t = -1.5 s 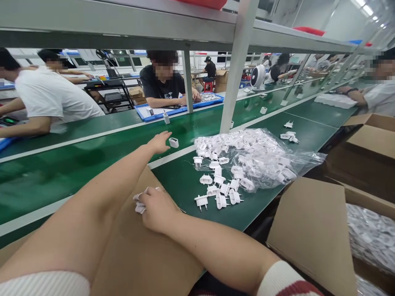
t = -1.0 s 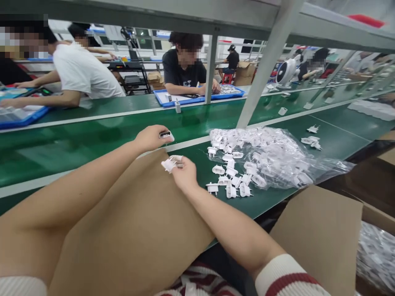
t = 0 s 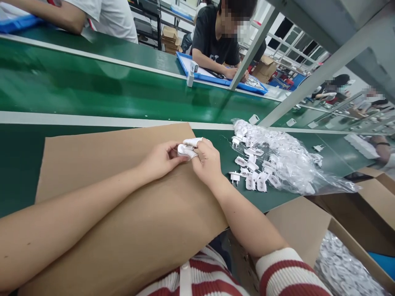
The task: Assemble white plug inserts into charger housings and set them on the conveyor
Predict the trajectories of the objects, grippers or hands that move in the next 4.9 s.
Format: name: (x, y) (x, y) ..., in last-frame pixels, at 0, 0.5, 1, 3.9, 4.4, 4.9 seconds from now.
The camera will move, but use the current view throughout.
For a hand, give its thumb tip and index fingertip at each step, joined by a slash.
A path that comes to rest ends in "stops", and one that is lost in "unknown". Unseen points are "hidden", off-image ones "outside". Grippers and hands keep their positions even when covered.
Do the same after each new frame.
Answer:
white charger housing: (183, 154) (197, 154) (177, 134) (14, 90) stops
white plug insert: (184, 149) (191, 148) (177, 126) outside outside hidden
white charger housing: hidden hidden hidden (196, 117) (196, 117) (199, 137)
white plug insert: hidden hidden hidden (181, 217) (205, 215) (262, 193)
left hand: (189, 156)/(186, 152) (188, 157)/(181, 158) (179, 138)/(174, 133) (188, 152)/(184, 149) (183, 119)/(187, 96) (197, 140)/(197, 134)
right hand: (194, 151)/(182, 145) (195, 154)/(184, 148) (212, 139)/(219, 130) (187, 211)/(193, 195) (186, 203)/(184, 194) (226, 177)/(221, 173)

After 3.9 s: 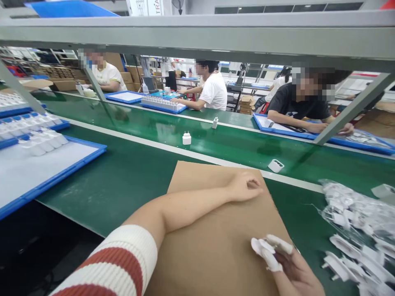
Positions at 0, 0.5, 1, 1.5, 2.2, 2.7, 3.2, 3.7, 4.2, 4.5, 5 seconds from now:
white charger housing: (276, 166) (276, 166) (279, 181) (275, 212) (273, 212) (286, 220) (255, 148) (257, 144) stops
white plug insert: (262, 247) (298, 252) (387, 265) (303, 221) (279, 209) (307, 225) (262, 146) (260, 140) (260, 140) (260, 140) hidden
white charger housing: hidden (338, 171) (338, 171) (338, 171) (338, 171) (338, 171) (338, 171) (338, 171) (338, 171) (338, 171) (301, 158)
white plug insert: hidden hidden hidden hidden hidden hidden (337, 248) (341, 258) (329, 253) (332, 255) (347, 261)
left hand: (262, 192)/(258, 187) (259, 160)/(266, 142) (275, 183)/(274, 177) (275, 222)/(273, 210) (272, 220)/(269, 215) (274, 220)/(262, 215) (249, 145)/(237, 147) (286, 174)/(283, 160) (285, 193)/(283, 186) (281, 177)/(279, 167) (291, 158)/(281, 152)
right hand: (258, 253)/(263, 240) (261, 240)/(258, 231) (320, 238)/(309, 231) (297, 228)/(291, 216) (286, 224)/(275, 216) (281, 222)/(279, 202) (340, 271)/(326, 246) (355, 281)/(342, 260) (343, 274)/(346, 255) (348, 277)/(344, 250) (358, 275)/(360, 264)

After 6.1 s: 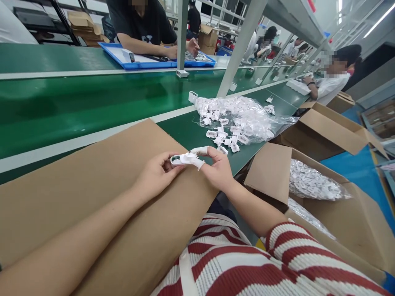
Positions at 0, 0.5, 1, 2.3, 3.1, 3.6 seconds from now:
white charger housing: (178, 160) (176, 161) (176, 160) hidden (57, 124) (57, 124)
white plug insert: (188, 157) (179, 157) (178, 157) hidden (41, 117) (41, 117)
white charger housing: (193, 97) (193, 97) (193, 97) (193, 97) (200, 139) (188, 154)
white plug insert: hidden hidden hidden hidden (218, 148) (198, 148)
left hand: (185, 166)/(181, 158) (184, 166)/(181, 155) (184, 165)/(179, 153) (140, 92)/(139, 90) (191, 148)/(184, 147) (192, 162)/(190, 156)
right hand: (192, 160)/(191, 153) (187, 158)/(182, 155) (187, 158)/(184, 159) (208, 146)/(210, 145) (219, 143)/(214, 143) (198, 151)/(196, 149)

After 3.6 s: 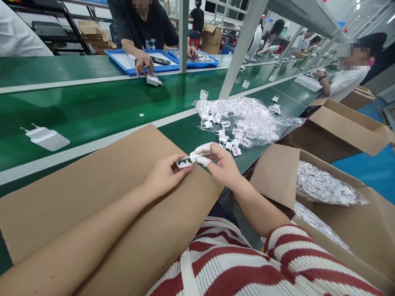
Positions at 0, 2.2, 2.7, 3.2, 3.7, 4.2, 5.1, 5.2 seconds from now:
white charger housing: (184, 163) (95, 108) (95, 108) (95, 108) (95, 108) (95, 108) hidden hidden
white plug insert: (194, 156) hidden (70, 111) (70, 111) (70, 111) (70, 111) hidden hidden
white charger housing: (204, 95) (204, 95) (166, 104) (178, 122) (175, 160) (175, 164) stops
white plug insert: hidden (205, 156) (214, 150) (221, 149) (200, 153) (179, 160) (172, 158) (174, 158)
right hand: (196, 158)/(195, 156) (212, 162)/(206, 160) (213, 160)/(214, 160) (219, 155)/(216, 148) (200, 157)/(200, 145) (186, 159)/(185, 152) (188, 162)/(176, 162) (187, 164)/(174, 162)

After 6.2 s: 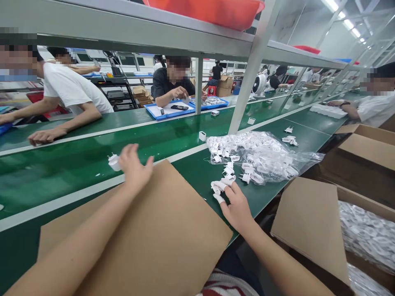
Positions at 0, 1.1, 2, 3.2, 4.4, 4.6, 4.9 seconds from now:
white charger housing: (202, 136) (202, 136) (202, 136) (173, 146) (179, 206) stops
white plug insert: (217, 188) (211, 188) (212, 187) (213, 185) (185, 197) stops
right hand: (223, 196)/(215, 186) (218, 195)/(213, 188) (222, 191)/(216, 181) (218, 189)/(215, 186) (197, 202)/(187, 200) stops

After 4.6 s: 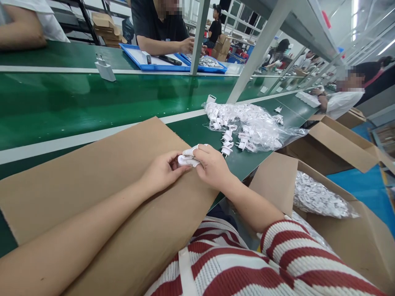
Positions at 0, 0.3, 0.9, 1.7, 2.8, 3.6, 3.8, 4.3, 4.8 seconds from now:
white charger housing: (184, 161) (184, 160) (186, 160) (14, 130) (14, 130) (14, 130) (14, 130) (14, 130) hidden
white plug insert: (186, 156) (186, 155) (184, 156) (13, 120) (13, 120) (13, 120) hidden hidden hidden
white charger housing: (210, 100) (210, 100) (210, 100) (210, 100) (162, 156) (180, 158) stops
white plug insert: hidden hidden hidden (227, 148) (231, 149) (187, 151) stops
left hand: (192, 166)/(187, 162) (192, 167)/(188, 157) (189, 163)/(181, 165) (142, 92)/(118, 72) (192, 155)/(185, 150) (192, 163)/(187, 157) (193, 164)/(188, 158) (192, 163)/(185, 163) (185, 163)/(175, 168)
right hand: (198, 162)/(186, 159) (198, 162)/(187, 160) (201, 160)/(191, 151) (227, 158)/(227, 155) (233, 152)/(229, 142) (193, 157)/(186, 147) (198, 155)/(184, 150) (196, 158)/(184, 158) (193, 160)/(181, 156)

